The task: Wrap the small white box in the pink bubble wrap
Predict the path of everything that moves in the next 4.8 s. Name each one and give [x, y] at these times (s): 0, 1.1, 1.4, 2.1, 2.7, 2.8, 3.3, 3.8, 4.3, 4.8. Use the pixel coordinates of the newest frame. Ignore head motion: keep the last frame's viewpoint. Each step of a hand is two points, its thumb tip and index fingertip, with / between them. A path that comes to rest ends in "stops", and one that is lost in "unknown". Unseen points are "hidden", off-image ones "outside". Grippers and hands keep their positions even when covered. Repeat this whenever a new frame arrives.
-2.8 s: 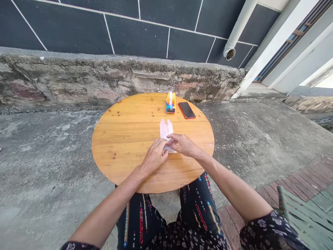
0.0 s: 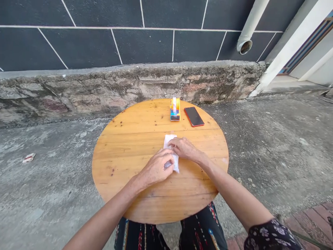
small white box with red logo: hidden hidden hidden hidden [173, 166] [172, 167] [173, 166] [173, 158] [171, 155] [171, 159]
pink bubble wrap sheet: [172, 152] [173, 153] [174, 163] [173, 162] [173, 161] [172, 161] [173, 160] [173, 160] [171, 156] [171, 160]
left hand: [170, 165]/[174, 166] [171, 169]/[174, 171] [173, 176]/[175, 179] [174, 162]/[175, 163] [170, 173]/[176, 161] [170, 174]/[176, 162] [171, 172]/[173, 159] [170, 157]/[173, 153] [168, 148]/[170, 153] [168, 154]/[168, 150]
right hand: [175, 147]/[169, 147] [174, 172]/[172, 161] [177, 182]/[174, 171] [175, 170]/[179, 169] [177, 168]/[175, 165] [176, 171]/[174, 163] [173, 174]/[171, 161] [171, 166]/[170, 160] [171, 154]/[174, 151] [172, 158]/[176, 158]

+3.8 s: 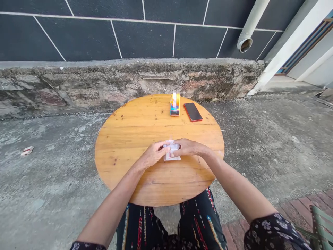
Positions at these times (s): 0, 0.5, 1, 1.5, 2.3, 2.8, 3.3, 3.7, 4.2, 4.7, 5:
left hand: [170, 148]/[172, 145] [168, 140]/[170, 145] [168, 145]/[168, 142] [170, 149]/[167, 140] [170, 150]/[167, 140] [170, 149]/[166, 139] [171, 148]/[171, 141] [171, 147]/[172, 144] [169, 154]/[173, 142] stops
right hand: [171, 156]/[170, 151] [170, 145]/[173, 143] [172, 149]/[175, 150] [179, 136]/[176, 139] [171, 139]/[173, 140] [170, 138]/[172, 141] [171, 141]/[172, 145] [174, 143]/[173, 147] [177, 145]/[172, 149] [179, 155]/[172, 140] [173, 151]/[169, 145]

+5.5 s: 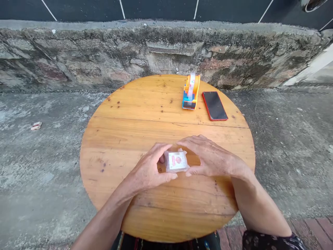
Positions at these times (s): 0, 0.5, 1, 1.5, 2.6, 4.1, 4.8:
small white box with red logo: [177, 161] [177, 161] [176, 161] [174, 157] [175, 154] [175, 157] [176, 157]
left hand: [173, 173]/[176, 145] [173, 170]/[178, 152] [171, 170]/[178, 152] [168, 167]/[173, 148] [167, 164]/[168, 145] [164, 167]/[169, 143] [166, 168]/[169, 147]
right hand: [185, 175]/[175, 145] [182, 172]/[174, 155] [183, 171]/[174, 156] [182, 175]/[172, 139] [189, 166]/[183, 153] [185, 171]/[185, 160] [188, 171]/[188, 156]

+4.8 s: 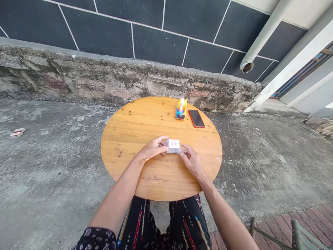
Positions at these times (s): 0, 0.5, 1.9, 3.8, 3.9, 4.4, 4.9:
left hand: [168, 149]/[169, 139] [169, 149]/[170, 140] [167, 146]/[168, 138] [165, 141]/[166, 138] stops

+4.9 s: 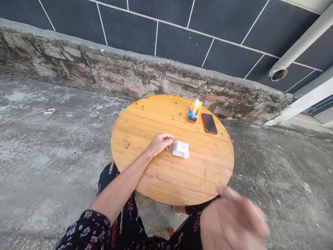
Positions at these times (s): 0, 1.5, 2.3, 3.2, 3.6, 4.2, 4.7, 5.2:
left hand: [173, 140]/[175, 138] [172, 139]/[173, 139] [178, 144]/[178, 139] [178, 145]/[179, 141] [178, 146]/[179, 141] [180, 149]/[180, 140] [180, 154]/[184, 134] [181, 156]/[184, 134]

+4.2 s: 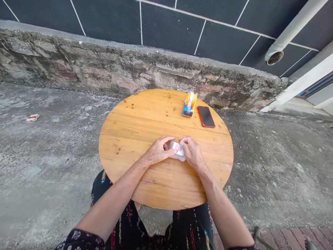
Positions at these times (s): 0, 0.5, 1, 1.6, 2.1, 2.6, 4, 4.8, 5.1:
small white box with red logo: [178, 150] [179, 153] [178, 151] [176, 156] [176, 161] [180, 153] stops
pink bubble wrap sheet: [178, 151] [178, 152] [179, 151] [179, 149] [180, 150] [179, 151] [180, 141] [180, 152] [179, 153]
left hand: [175, 151]/[175, 140] [176, 157]/[178, 134] [177, 158]/[179, 133] [180, 165]/[175, 131] [176, 149]/[172, 130] [170, 145]/[173, 144] [162, 135]/[161, 136] [160, 137]/[161, 136] [161, 140]/[158, 127]
right hand: [182, 142]/[181, 145] [184, 140]/[183, 143] [186, 135]/[186, 138] [189, 122]/[189, 126] [188, 119]/[188, 123] [197, 117]/[194, 119] [197, 141]/[194, 139] [190, 186]/[194, 189] [193, 159]/[190, 158]

